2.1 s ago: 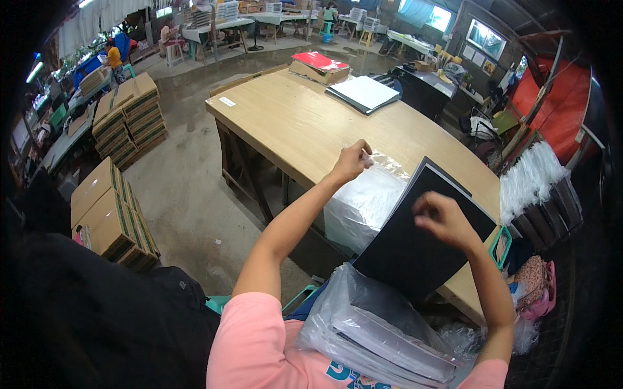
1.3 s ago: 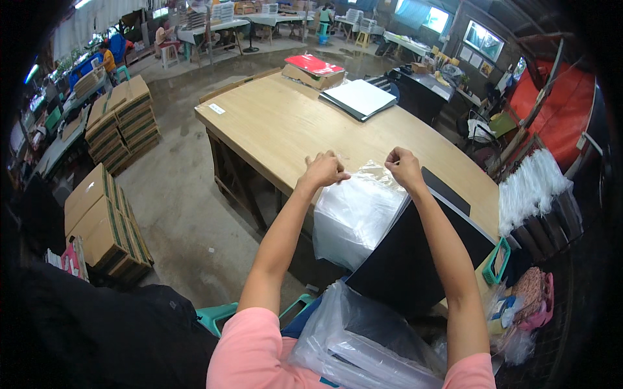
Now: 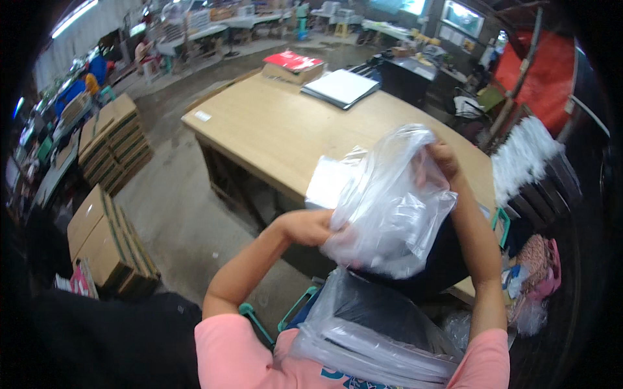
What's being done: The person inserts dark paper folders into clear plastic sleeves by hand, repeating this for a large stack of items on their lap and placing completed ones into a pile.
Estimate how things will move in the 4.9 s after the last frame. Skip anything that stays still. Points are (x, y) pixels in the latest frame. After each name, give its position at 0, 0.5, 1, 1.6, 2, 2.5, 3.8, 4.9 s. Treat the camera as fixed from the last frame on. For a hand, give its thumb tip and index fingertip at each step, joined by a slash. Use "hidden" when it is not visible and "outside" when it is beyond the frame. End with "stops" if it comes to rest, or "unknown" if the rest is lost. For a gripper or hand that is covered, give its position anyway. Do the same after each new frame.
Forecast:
clear plastic sleeve: (391, 204) (438, 242) (474, 228) (438, 266) (397, 308) (386, 322) stops
black and white paper folder: (443, 258) (443, 258) (443, 258) (428, 278) (400, 311) (389, 325) stops
clear plastic sleeve: hidden hidden hidden hidden (351, 202) (351, 202) (352, 198) (438, 302)
left hand: (347, 243)/(357, 234) (347, 172)/(365, 197) (409, 195)/(410, 180) (382, 237)/(382, 241) (341, 260)/(343, 265) (333, 161)/(332, 157) (357, 165)/(355, 154) (394, 280)/(416, 284)
right hand: (421, 161)/(405, 166) (463, 264)/(433, 271) (491, 257)/(491, 255) (485, 293)/(479, 283) (422, 304)/(421, 300) (435, 302)/(436, 304) (371, 157)/(370, 155) (442, 320)/(439, 319)

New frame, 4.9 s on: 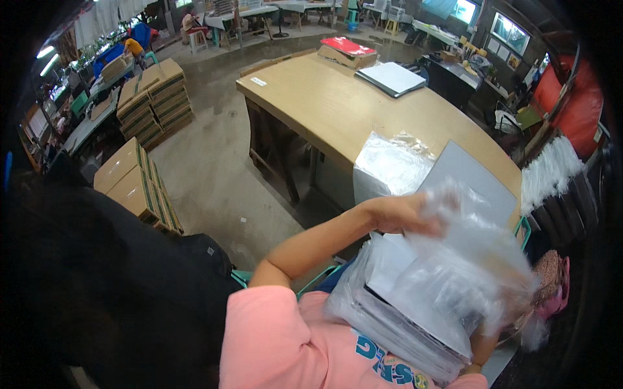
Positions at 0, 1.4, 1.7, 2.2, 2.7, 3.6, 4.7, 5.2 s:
clear plastic sleeve: (467, 263) (486, 215) (458, 242) (405, 289) (404, 274) stops
black and white paper folder: (467, 190) (466, 227) (448, 249) (407, 292) (409, 277) stops
clear plastic sleeve: hidden hidden hidden (394, 175) (394, 175) (392, 173) (391, 173) (448, 200)
left hand: (439, 218)/(454, 230) (443, 181)/(442, 188) (398, 210)/(398, 211) (367, 236)/(363, 240) (377, 145)/(379, 145) (391, 141)/(376, 139) (412, 136)/(418, 155) (399, 180)/(406, 188)
right hand: (464, 295)/(460, 295) (519, 248)/(515, 245) (487, 280)/(479, 273) (432, 286)/(432, 291) (454, 278)/(463, 276) (415, 134)/(418, 133) (416, 133)/(414, 130) (483, 234)/(468, 224)

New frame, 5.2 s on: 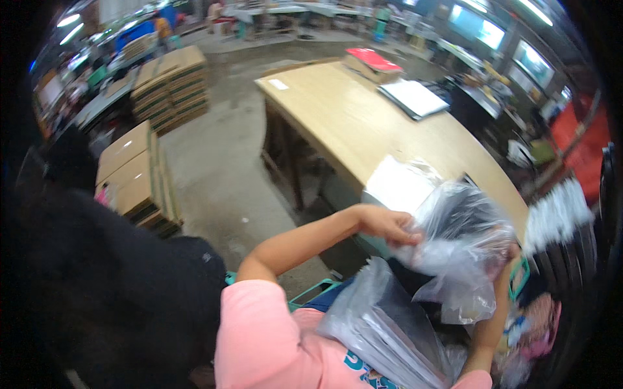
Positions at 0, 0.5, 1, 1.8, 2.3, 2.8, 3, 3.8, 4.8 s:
clear plastic sleeve: (458, 248) (457, 265) (494, 229) (407, 309) (399, 324) stops
black and white paper folder: (458, 229) (458, 229) (464, 253) (410, 311) (403, 327) stops
left hand: (412, 218)/(417, 225) (424, 176)/(464, 206) (454, 193)/(474, 185) (391, 251)/(389, 258) (357, 194)/(353, 190) (412, 171)/(409, 161) (395, 168)/(395, 159) (411, 168)/(408, 162) (415, 171)/(415, 183)
right hand: (484, 280)/(472, 269) (480, 322)/(475, 315) (518, 265)/(523, 252) (448, 326)/(446, 325) (423, 318)/(425, 319) (450, 251)/(456, 239) (427, 177)/(431, 163) (425, 167)/(423, 164) (425, 169)/(425, 168)

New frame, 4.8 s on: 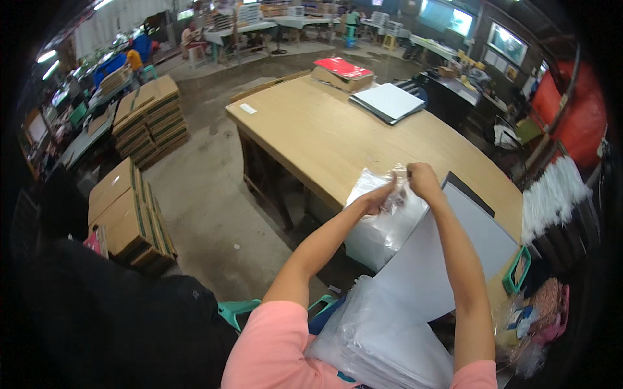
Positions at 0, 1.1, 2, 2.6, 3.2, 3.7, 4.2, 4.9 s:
clear plastic sleeve: (385, 216) (432, 309) (470, 273) (429, 319) (397, 331) stops
black and white paper folder: (438, 258) (438, 258) (447, 298) (426, 318) (400, 332) stops
left hand: (394, 184)/(395, 197) (384, 245)/(415, 260) (440, 245)/(435, 249) (374, 276)/(368, 278) (374, 203)/(369, 206) (385, 178)/(384, 172) (382, 179)/(383, 175) (386, 178)/(386, 165)
right hand: (405, 180)/(404, 179) (488, 325)/(484, 321) (520, 297)/(516, 298) (449, 323)/(445, 319) (444, 323)/(447, 328) (422, 205)/(423, 195) (399, 188)/(398, 172) (398, 184)/(398, 174)

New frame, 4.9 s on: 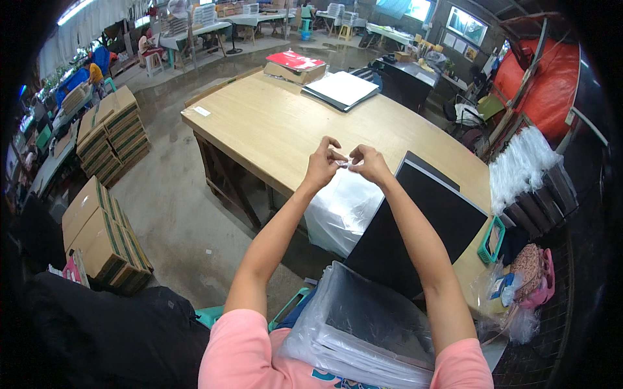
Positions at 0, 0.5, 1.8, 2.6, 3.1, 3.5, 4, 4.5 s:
clear plastic sleeve: (341, 206) (344, 201) (341, 223) (410, 292) (453, 217) (432, 270) (388, 310) (375, 321)
black and white paper folder: (414, 231) (414, 231) (414, 231) (414, 231) (421, 248) (419, 282) (392, 313) (380, 323)
left hand: (340, 163)/(338, 150) (360, 158)/(353, 144) (337, 208)/(346, 222) (361, 224)/(378, 252) (405, 187)/(407, 181) (379, 231)/(380, 235) (336, 258)/(334, 263) (324, 167)/(325, 166)
right hand: (353, 168)/(352, 158) (376, 146)/(374, 145) (364, 220)/(360, 228) (456, 303)/(455, 302) (493, 234)/(497, 222) (480, 288)/(472, 276) (417, 309)/(416, 300) (416, 305)/(422, 307)

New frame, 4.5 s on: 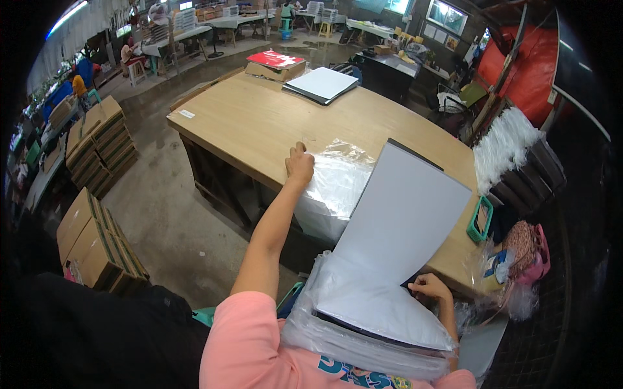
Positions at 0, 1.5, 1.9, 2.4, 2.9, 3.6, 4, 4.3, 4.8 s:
clear plastic sleeve: (333, 190) (331, 190) (335, 189) (334, 189) (330, 191) (331, 190) (358, 212) (388, 262) (416, 252)
left hand: (313, 157)/(313, 156) (337, 149)/(338, 157) (347, 153)/(348, 158) (324, 143)/(340, 159) (340, 159)/(332, 146) (337, 142)/(349, 153) (311, 211)/(318, 212) (352, 230)/(360, 251) (351, 223)/(370, 217)
right hand: (411, 289)/(417, 290) (350, 155)/(347, 150) (355, 151)/(356, 146) (354, 145)/(351, 140) (350, 150)/(349, 152) (355, 141)/(353, 139) (420, 274)/(419, 280) (425, 299)/(419, 299) (470, 282)/(471, 275)

